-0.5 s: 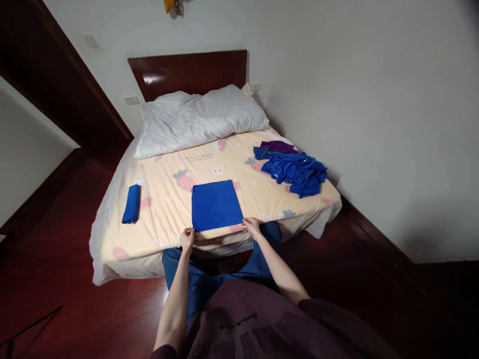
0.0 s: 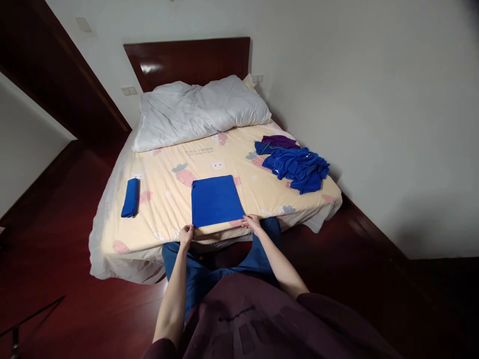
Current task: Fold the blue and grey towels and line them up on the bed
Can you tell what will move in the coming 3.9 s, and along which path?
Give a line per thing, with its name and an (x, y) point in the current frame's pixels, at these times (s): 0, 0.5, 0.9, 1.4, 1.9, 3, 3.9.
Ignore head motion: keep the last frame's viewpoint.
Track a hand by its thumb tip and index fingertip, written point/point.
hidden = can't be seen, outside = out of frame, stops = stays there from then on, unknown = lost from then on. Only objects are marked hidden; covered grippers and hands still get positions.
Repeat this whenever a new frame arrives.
left hand: (193, 224)/(194, 227) (197, 232)/(196, 228) (200, 236)/(200, 229) (197, 234)/(205, 227) (197, 225)/(199, 223) (195, 220)/(197, 222) (201, 224)/(200, 216)
right hand: (243, 216)/(243, 218) (245, 218)/(249, 217) (245, 224)/(243, 217) (246, 221)/(239, 218) (243, 214)/(243, 213) (241, 208)/(243, 212) (242, 211)/(242, 204)

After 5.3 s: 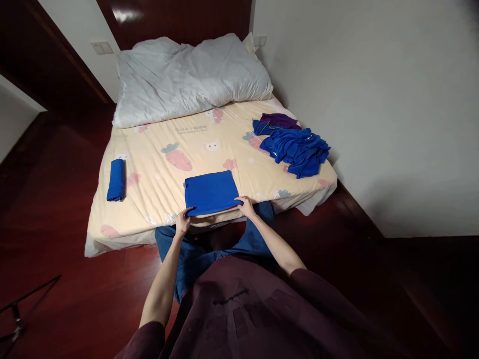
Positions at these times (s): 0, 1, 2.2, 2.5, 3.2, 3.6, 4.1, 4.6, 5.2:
left hand: (188, 217)/(193, 207) (187, 209)/(187, 207) (198, 214)/(199, 202) (193, 211)/(196, 200) (188, 221)/(193, 208) (188, 211)/(188, 210) stops
right hand: (240, 205)/(233, 199) (237, 195)/(239, 201) (228, 206)/(223, 198) (235, 200)/(227, 195) (241, 207)/(231, 198) (237, 198)/(238, 202) (236, 196)/(236, 198) (236, 196)/(238, 197) (238, 197)/(238, 191)

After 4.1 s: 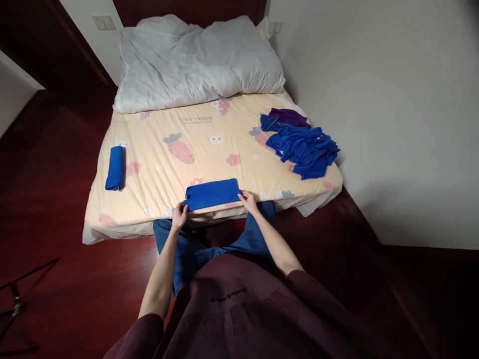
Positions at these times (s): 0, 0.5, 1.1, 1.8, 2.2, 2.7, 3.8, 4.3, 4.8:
left hand: (188, 205)/(186, 203) (188, 205)/(185, 202) (190, 206)/(190, 198) (190, 206)/(194, 194) (189, 213)/(195, 201) (189, 203)/(187, 201) (196, 198)/(191, 188) (203, 202)/(196, 189) (202, 197)/(205, 189)
right hand: (238, 193)/(238, 195) (237, 193)/(239, 194) (239, 194)/(240, 188) (236, 197)/(228, 189) (240, 203)/(230, 195) (234, 194)/(237, 195) (230, 191)/(229, 182) (221, 195)/(220, 186) (242, 194)/(244, 192)

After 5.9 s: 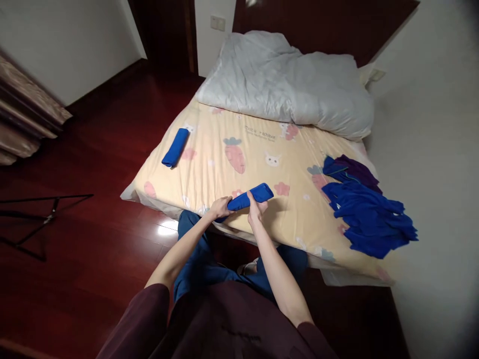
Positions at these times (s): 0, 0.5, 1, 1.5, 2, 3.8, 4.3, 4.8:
blue towel: (242, 201) (170, 135) (164, 129) (169, 132) (170, 134) hidden hidden (190, 150)
blue towel: hidden hidden hidden hidden hidden (386, 206) (394, 200) outside
left hand: (235, 212)/(233, 203) (193, 169)/(192, 162) (189, 161)/(184, 153) (190, 162)/(187, 157) (191, 163)/(186, 157) unknown
right hand: (249, 191)/(253, 193) (172, 139)/(182, 136) (167, 137)/(176, 135) (172, 141)/(180, 138) (172, 141)/(180, 139) (407, 212)/(416, 207) (433, 190)/(431, 189) outside

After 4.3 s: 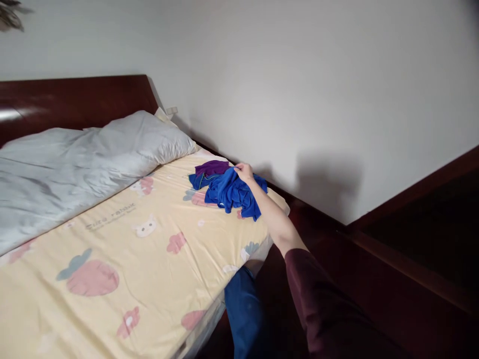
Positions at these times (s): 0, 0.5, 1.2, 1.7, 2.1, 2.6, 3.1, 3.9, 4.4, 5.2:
blue towel: (232, 186) (204, 290) outside outside outside outside outside outside outside (56, 324)
right hand: (234, 168)/(234, 167) (60, 267)/(79, 245) outside outside outside (256, 335)/(253, 328) (244, 281)/(238, 281) (231, 243)/(227, 240) (281, 292)/(278, 287) (204, 222)/(202, 217)

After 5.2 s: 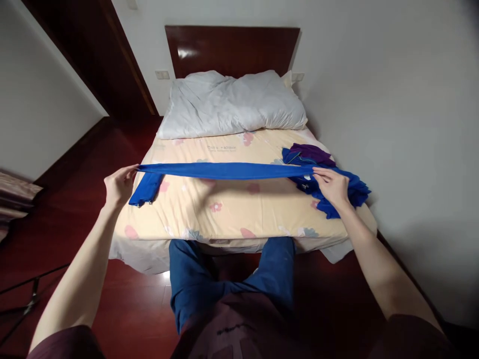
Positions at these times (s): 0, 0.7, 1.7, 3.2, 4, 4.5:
blue towel: (226, 171) (224, 203) (222, 206) stops
left hand: (134, 170)/(137, 167) (163, 226)/(166, 225) (217, 212)/(218, 201) (182, 217)/(174, 210) (222, 201)/(222, 191) (190, 193)/(184, 186)
right hand: (313, 174)/(311, 171) (287, 220)/(284, 217) (219, 213)/(216, 203) (270, 210)/(273, 201) (224, 199)/(224, 189) (261, 191)/(264, 183)

